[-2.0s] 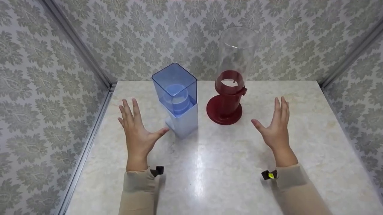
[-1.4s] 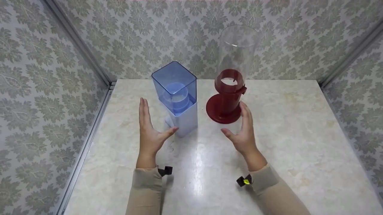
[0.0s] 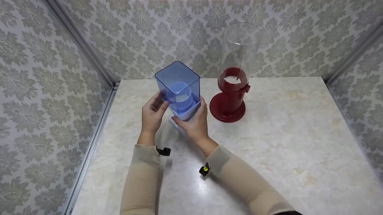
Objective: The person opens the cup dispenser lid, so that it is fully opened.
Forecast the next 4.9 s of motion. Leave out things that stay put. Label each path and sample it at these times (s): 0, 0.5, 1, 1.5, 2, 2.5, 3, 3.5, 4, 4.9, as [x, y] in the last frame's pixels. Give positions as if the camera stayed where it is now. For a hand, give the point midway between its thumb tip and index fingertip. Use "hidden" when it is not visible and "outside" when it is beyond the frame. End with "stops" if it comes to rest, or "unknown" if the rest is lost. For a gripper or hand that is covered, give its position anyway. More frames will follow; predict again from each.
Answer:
translucent blue square lid: [178, 87] [179, 90] [179, 96] [180, 99] [181, 98] [182, 100] [183, 101] [183, 103] [188, 105] [188, 106]
light blue square dispenser base: [184, 116] [183, 118] [184, 124] [185, 127] [186, 126] [186, 129] [188, 132] [189, 134] [192, 136] [192, 136]
left hand: [162, 95] [163, 101] [166, 113] [169, 119] [165, 106] [164, 101] [165, 108] [170, 115] [174, 123] [177, 106]
right hand: [183, 106] [184, 107] [187, 110] [188, 113] [189, 113] [190, 116] [196, 117] [199, 115] [201, 111] [195, 114]

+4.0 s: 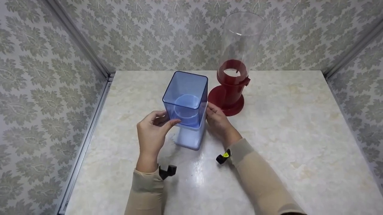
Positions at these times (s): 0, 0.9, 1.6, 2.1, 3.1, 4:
left hand: [172, 116] [174, 99] [175, 110] [178, 109] [176, 110] [179, 109]
right hand: [199, 104] [193, 107] [194, 113] [202, 106] [206, 87] [192, 87]

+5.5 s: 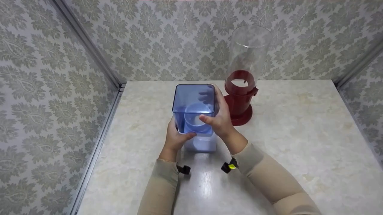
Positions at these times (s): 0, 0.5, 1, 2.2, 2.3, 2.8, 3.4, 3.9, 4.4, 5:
translucent blue square lid: [194, 107] [200, 99] [209, 74] [195, 89] [195, 90] [200, 95] stops
left hand: [188, 120] [187, 118] [187, 117] [186, 117] [186, 117] [186, 117] [186, 117] [180, 116] [193, 128] [239, 109]
right hand: [200, 98] [205, 91] [218, 67] [200, 84] [200, 86] [206, 95] [208, 97] [212, 99] [235, 106] [251, 95]

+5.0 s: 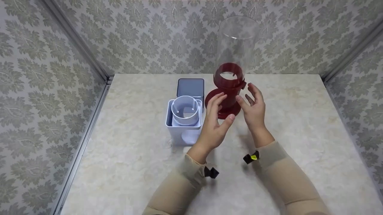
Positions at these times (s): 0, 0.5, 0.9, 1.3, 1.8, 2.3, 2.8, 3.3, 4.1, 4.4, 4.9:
clear cylindrical lid: [235, 50] [235, 50] [235, 50] [242, 58] [250, 66] [254, 68] [263, 75] [263, 76] [266, 78] [271, 80] [273, 80]
red round dispenser base: [227, 91] [227, 91] [229, 92] [232, 98] [239, 106] [242, 108] [247, 114] [247, 115] [249, 116] [253, 118] [254, 118]
left hand: [227, 102] [220, 90] [221, 89] [223, 91] [231, 92] [234, 97] [240, 109] [227, 91] [237, 96] [244, 104] [242, 106]
right hand: [240, 88] [237, 84] [236, 86] [242, 91] [251, 97] [256, 93] [258, 94] [266, 99] [253, 104] [258, 104] [262, 99]

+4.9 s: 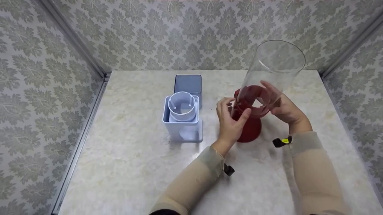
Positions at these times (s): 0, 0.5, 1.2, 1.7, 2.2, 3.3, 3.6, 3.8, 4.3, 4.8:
clear cylindrical lid: [269, 76] [269, 75] [272, 73] [271, 77] [272, 80] [269, 83] [272, 79] [272, 78] [293, 53] [278, 44]
left hand: [238, 102] [232, 89] [235, 96] [233, 104] [231, 102] [234, 104] stops
right hand: [259, 95] [264, 95] [262, 88] [262, 93] [266, 91] [275, 72] [278, 68] [278, 65] [307, 36] [289, 29]

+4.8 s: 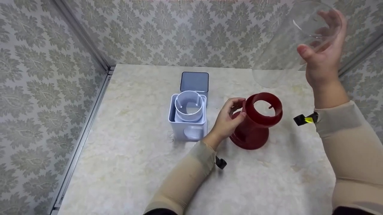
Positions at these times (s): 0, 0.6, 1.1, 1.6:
clear cylindrical lid: [294, 45] [263, 67] [255, 73] [254, 73]
right hand: [308, 30] [273, 51] [261, 62] [261, 65]

